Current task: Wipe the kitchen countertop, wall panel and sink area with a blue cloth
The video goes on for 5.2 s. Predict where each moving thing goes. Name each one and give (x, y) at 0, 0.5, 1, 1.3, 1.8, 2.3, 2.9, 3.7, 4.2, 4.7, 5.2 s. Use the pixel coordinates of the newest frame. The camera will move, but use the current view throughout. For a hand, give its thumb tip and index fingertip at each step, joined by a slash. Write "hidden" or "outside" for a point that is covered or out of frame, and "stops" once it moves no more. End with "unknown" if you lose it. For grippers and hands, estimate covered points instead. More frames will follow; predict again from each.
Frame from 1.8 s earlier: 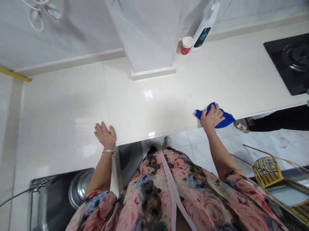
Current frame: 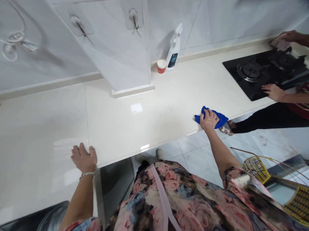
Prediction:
blue cloth: (212, 119) (195, 109) (156, 102) (130, 106) (123, 108) (152, 99) (191, 94) (196, 89) stops
red paper cup: (161, 66) (161, 66) (161, 66) (161, 66) (161, 66) (161, 66) (161, 66) (160, 66) (151, 67) stops
left hand: (93, 147)/(81, 144) (92, 148)/(81, 145) (91, 149)/(80, 146) (89, 150)/(79, 146) (90, 150)/(80, 146) (89, 148)/(80, 145) (135, 115)/(130, 110) stops
right hand: (203, 115)/(205, 110) (186, 104)/(189, 100) (145, 101)/(149, 94) (120, 111)/(121, 102) (117, 115)/(115, 108) (144, 103)/(144, 97) (182, 95)/(182, 89) (164, 77)/(164, 71) (156, 78)/(155, 71) (171, 71)/(174, 64) (166, 56)/(178, 49)

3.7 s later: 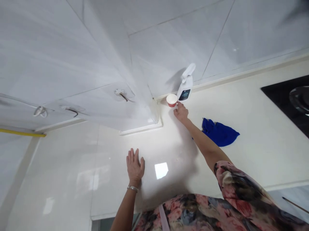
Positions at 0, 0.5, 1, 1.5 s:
red paper cup: (172, 101) (162, 101) stops
right hand: (177, 110)/(177, 102) (168, 111)/(167, 103) (185, 106)/(189, 96) (179, 88)/(194, 80)

